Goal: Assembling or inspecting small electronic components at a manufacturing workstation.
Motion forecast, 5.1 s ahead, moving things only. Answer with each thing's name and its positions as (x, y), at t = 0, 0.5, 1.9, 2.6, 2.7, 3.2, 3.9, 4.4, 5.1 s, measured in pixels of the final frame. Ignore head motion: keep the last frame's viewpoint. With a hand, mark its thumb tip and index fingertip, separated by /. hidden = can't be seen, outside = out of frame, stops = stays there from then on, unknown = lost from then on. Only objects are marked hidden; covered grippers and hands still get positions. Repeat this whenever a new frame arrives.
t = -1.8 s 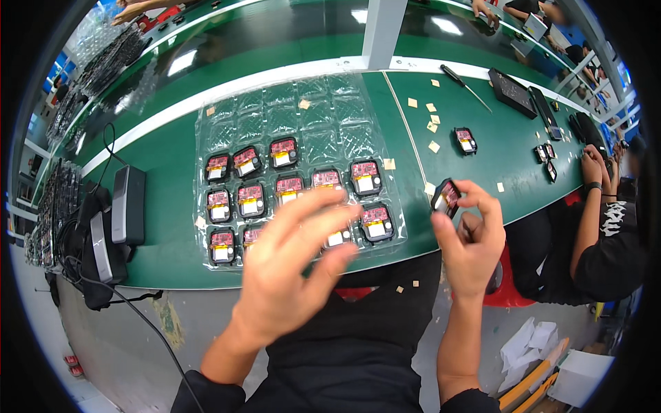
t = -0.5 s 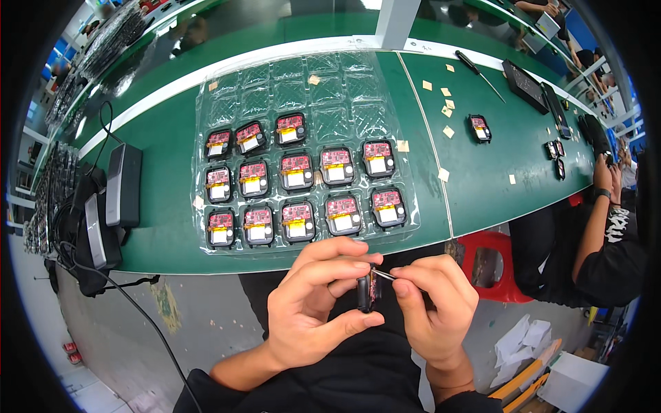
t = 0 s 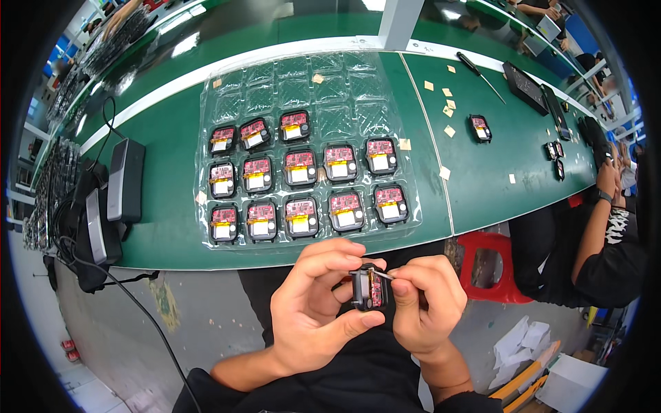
black smartwatch case with red circuit board: (370, 288) (369, 285) (371, 279) (354, 271) (341, 214) (336, 120) stops
black smartwatch case with red circuit board: (480, 128) (480, 128) (480, 128) (480, 128) (480, 128) (475, 136) (412, 262) (372, 287) (380, 277)
metal tweezers: (383, 275) (382, 271) (383, 268) (479, 160) (490, 144) (476, 169) (455, 305) (440, 303) (399, 267)
left hand: (380, 323)/(357, 262) (380, 319)/(361, 259) (378, 311)/(355, 255) (369, 307)/(326, 246) (347, 242)/(329, 211) (347, 142)/(336, 129) (401, 288)/(412, 220) (355, 286)/(391, 254) (378, 313)/(379, 243)
right hand: (385, 275)/(395, 270) (384, 272)/(392, 268) (384, 268)/(396, 263) (463, 185)/(472, 169) (475, 147)/(494, 134) (469, 154)/(481, 146) (394, 292)/(442, 255) (385, 292)/(412, 262) (401, 268)/(410, 263)

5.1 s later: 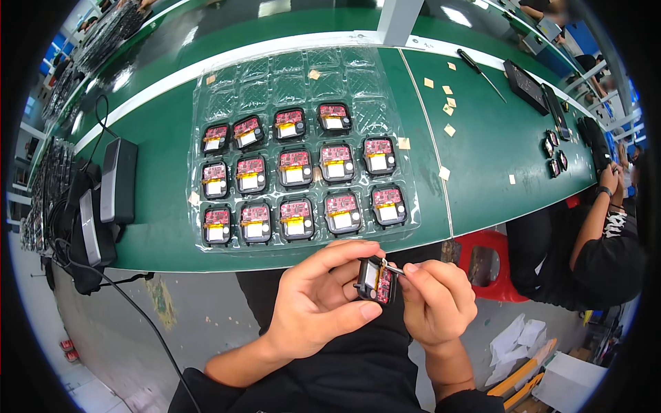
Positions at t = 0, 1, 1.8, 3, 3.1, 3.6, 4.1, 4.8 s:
black smartwatch case with red circuit board: (376, 281) (381, 275) (382, 276) (370, 114) stops
metal tweezers: (396, 271) (397, 267) (393, 266) (402, 132) (412, 134) (458, 147) (502, 162) (462, 296)
black smartwatch case with red circuit board: (554, 168) (554, 168) (554, 168) (554, 168) (554, 168) (554, 168) (554, 168) (417, 270)
left hand: (374, 318)/(375, 247) (385, 303)/(377, 242) (384, 304)/(374, 240) (172, 200)/(164, 178) (168, 200)/(164, 179) (174, 201)/(174, 181) (179, 198)/(178, 178) (354, 308)/(363, 307)
right hand: (398, 271)/(407, 267) (400, 271)/(411, 263) (398, 273)/(407, 264) (420, 149)/(395, 119) (477, 133)/(469, 104) (540, 130)/(534, 128) (490, 135)/(493, 114) (413, 295)/(430, 238)

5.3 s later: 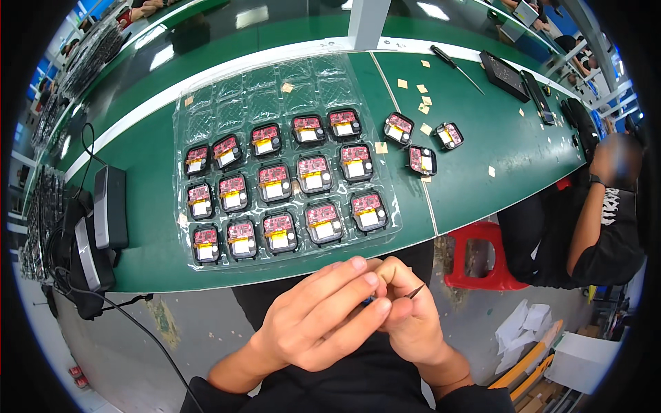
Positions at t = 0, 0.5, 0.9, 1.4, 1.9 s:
metal tweezers: (415, 292) (369, 282) stops
black smartwatch case with red circuit board: (370, 299) (341, 293) (345, 291) stops
left hand: (374, 305)/(382, 294) (318, 326)/(325, 247) (328, 322)/(331, 250) (323, 314)/(329, 250) (336, 320)/(339, 256)
right hand: (400, 309)/(372, 291) (379, 288)/(379, 268) (375, 284)/(382, 269) (373, 282)/(383, 265) (373, 277)/(382, 266)

